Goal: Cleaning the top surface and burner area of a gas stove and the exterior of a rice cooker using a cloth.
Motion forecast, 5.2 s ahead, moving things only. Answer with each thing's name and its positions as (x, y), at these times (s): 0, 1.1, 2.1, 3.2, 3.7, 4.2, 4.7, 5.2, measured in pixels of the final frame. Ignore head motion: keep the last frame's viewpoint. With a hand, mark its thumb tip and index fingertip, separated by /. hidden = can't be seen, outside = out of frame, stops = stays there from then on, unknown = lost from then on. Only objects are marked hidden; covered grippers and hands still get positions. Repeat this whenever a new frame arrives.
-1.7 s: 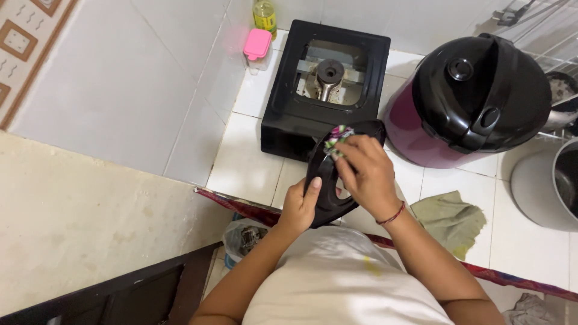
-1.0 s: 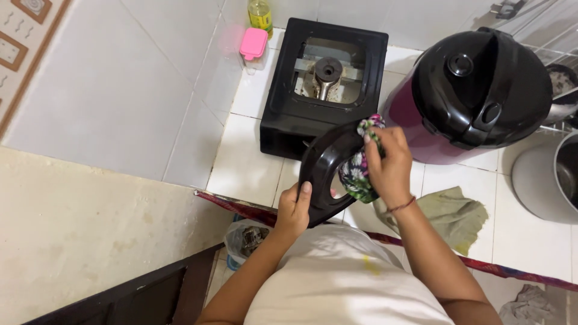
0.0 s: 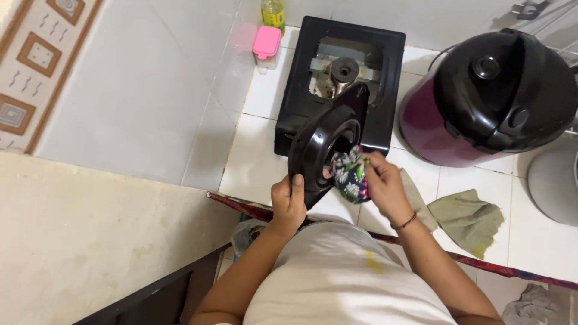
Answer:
black stove pan support: (329, 146) (295, 133) (289, 127) (318, 166) (295, 145) (317, 163) (324, 174) (327, 175)
floral cloth: (350, 175) (319, 189) (332, 180) (369, 150) (354, 178) (378, 139) (332, 138) (329, 140)
left hand: (298, 177)/(306, 185) (249, 147)/(283, 144) (247, 155)/(277, 150) (278, 183)/(294, 188) (253, 169)/(282, 171) (274, 175)/(292, 180) (297, 183)/(304, 187) (305, 179)/(310, 183)
right hand: (364, 164)/(356, 157) (328, 202)/(305, 187) (346, 175)/(335, 161) (371, 142)/(365, 119) (355, 168)/(351, 149) (381, 139)/(376, 121) (344, 157)/(332, 142) (335, 163)/(327, 146)

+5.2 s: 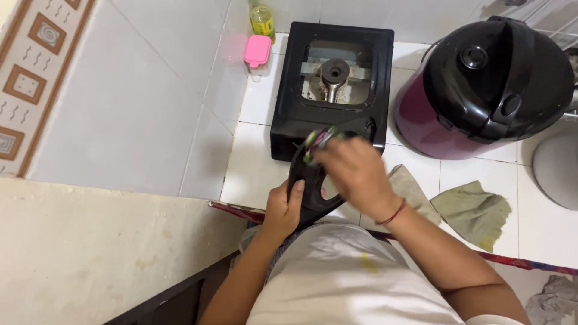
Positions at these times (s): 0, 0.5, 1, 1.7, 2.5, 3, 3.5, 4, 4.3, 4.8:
black stove pan support: (323, 176) (310, 167) (300, 158) (278, 148) (283, 135) (292, 137) (316, 134) (299, 140) (312, 148) (312, 170)
floral cloth: (321, 143) (349, 149) (353, 163) (338, 175) (312, 201) (329, 166) (308, 199) (296, 202) (305, 195) (322, 186)
left hand: (302, 182)/(308, 186) (279, 182)/(295, 184) (264, 179)/(281, 181) (242, 172)/(264, 168) (257, 173)/(281, 164) (261, 172)/(279, 170) (269, 177)/(293, 154) (259, 164)/(301, 163) (281, 175)/(300, 192) (308, 188)/(318, 179)
right hand: (329, 164)/(319, 149) (351, 135)/(348, 124) (352, 153)/(347, 141) (340, 168)/(334, 153) (316, 199)/(309, 186) (333, 174)/(330, 166) (301, 175)/(290, 152) (302, 209)/(284, 196) (293, 163)/(283, 149) (318, 147)/(315, 136)

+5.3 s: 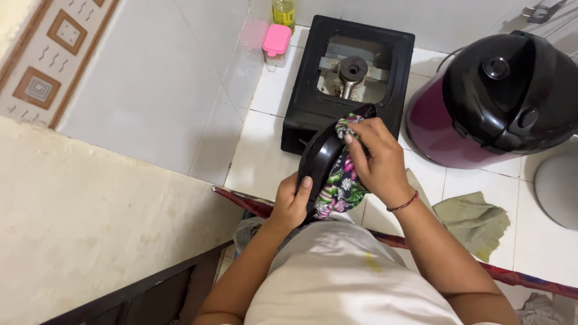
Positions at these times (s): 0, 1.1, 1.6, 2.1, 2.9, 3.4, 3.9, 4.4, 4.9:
black stove pan support: (329, 161) (321, 129) (329, 135) (329, 145) (332, 141) (334, 147) (334, 146) (326, 129) (341, 132)
floral cloth: (344, 172) (335, 195) (352, 179) (348, 140) (339, 152) (354, 137) (361, 166) (332, 199) (337, 160)
left hand: (309, 178)/(316, 181) (304, 177)/(316, 163) (303, 170)/(315, 161) (317, 172)/(328, 161) (306, 160)/(319, 167) (313, 159)/(321, 169) (311, 167)/(323, 170) (308, 163)/(317, 162) (306, 160)/(325, 166)
right hand: (348, 137)/(350, 126) (345, 162)/(336, 163) (359, 155)/(350, 152) (341, 159)/(339, 142) (340, 176)/(331, 162) (351, 152)/(342, 134) (364, 141)/(364, 135) (333, 168)/(325, 170) (324, 180)/(318, 165)

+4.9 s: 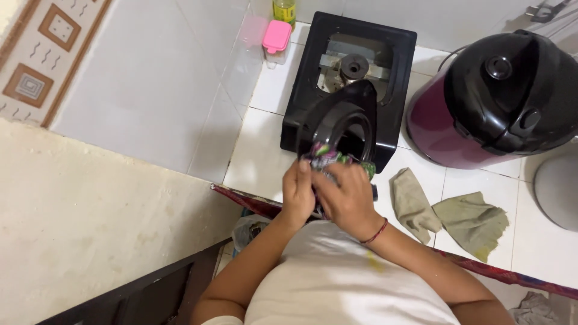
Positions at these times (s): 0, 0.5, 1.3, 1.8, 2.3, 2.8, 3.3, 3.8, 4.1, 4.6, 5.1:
black stove pan support: (337, 134) (328, 138) (327, 132) (320, 132) (313, 134) (314, 129) (306, 130) (301, 139) (321, 160) (325, 162) (337, 168)
floral cloth: (332, 162) (366, 172) (348, 173) (339, 203) (324, 190) (311, 182) (358, 170) (351, 179) (367, 181) (372, 165) (371, 157)
left hand: (302, 163)/(321, 169) (290, 156)/(299, 172) (293, 173)/(304, 163) (282, 157)/(291, 168) (269, 147)/(305, 147) (272, 146)/(302, 144) (258, 145)/(290, 147) (254, 155)/(276, 151) (279, 171)/(293, 172) (289, 171)/(300, 176) (311, 177)/(322, 182)
right hand: (320, 183)/(314, 168) (381, 167)/(381, 154) (368, 142)/(366, 140) (345, 180)/(338, 166) (316, 212)/(302, 199) (314, 209)/(300, 187) (370, 171)/(360, 154) (360, 179)/(353, 166) (375, 157)/(370, 144) (380, 150)/(379, 138) (376, 130)/(378, 118)

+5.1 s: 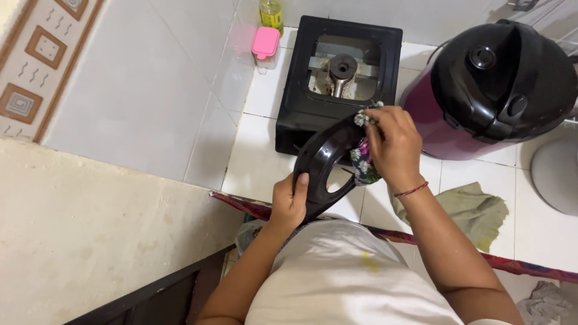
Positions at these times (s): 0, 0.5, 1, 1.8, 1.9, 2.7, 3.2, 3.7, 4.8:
black stove pan support: (332, 164) (328, 170) (327, 172) (311, 152) (315, 155) (324, 149) (292, 134) (292, 125) (311, 157)
floral cloth: (365, 152) (360, 159) (388, 171) (335, 198) (341, 184) (309, 176) (337, 172) (316, 167) (354, 156)
left hand: (307, 175)/(319, 180) (300, 176)/(313, 181) (279, 169)/(281, 181) (273, 154)/(288, 141) (274, 156)/(299, 146) (293, 163)/(306, 154) (264, 152)/(273, 137) (259, 157)/(271, 138) (270, 162)/(286, 153)
right hand: (368, 125)/(369, 113) (363, 129)/(362, 118) (393, 153)/(387, 134) (331, 205)/(322, 185) (327, 173)/(327, 155) (315, 190)/(302, 182) (338, 163)/(332, 149) (320, 175)/(315, 163) (358, 164)/(348, 152)

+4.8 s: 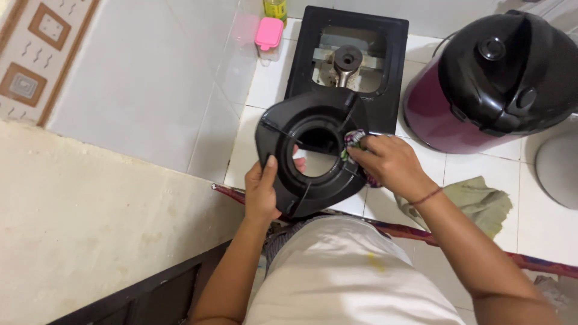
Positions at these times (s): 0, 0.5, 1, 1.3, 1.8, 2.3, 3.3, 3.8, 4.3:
black stove pan support: (313, 153) (303, 154) (333, 163) (307, 159) (269, 175) (261, 176) (252, 168) (244, 170) (257, 166)
floral cloth: (358, 152) (386, 141) (334, 113) (386, 116) (377, 123) (297, 92) (294, 42) (361, 10) (391, 14)
left hand: (272, 157)/(289, 148) (258, 152)/(276, 148) (307, 153)/(320, 153) (270, 157)/(279, 156) (237, 178)/(248, 172) (229, 182)/(240, 175) (222, 174)/(235, 169) (215, 179)/(226, 172) (226, 174)/(236, 164)
right hand: (361, 160)/(351, 148) (388, 129)/(382, 117) (345, 130)/(333, 123) (389, 97)/(387, 85) (378, 132)/(371, 111) (286, 102)/(285, 84) (294, 37)/(295, 26) outside (394, 23)/(395, 9)

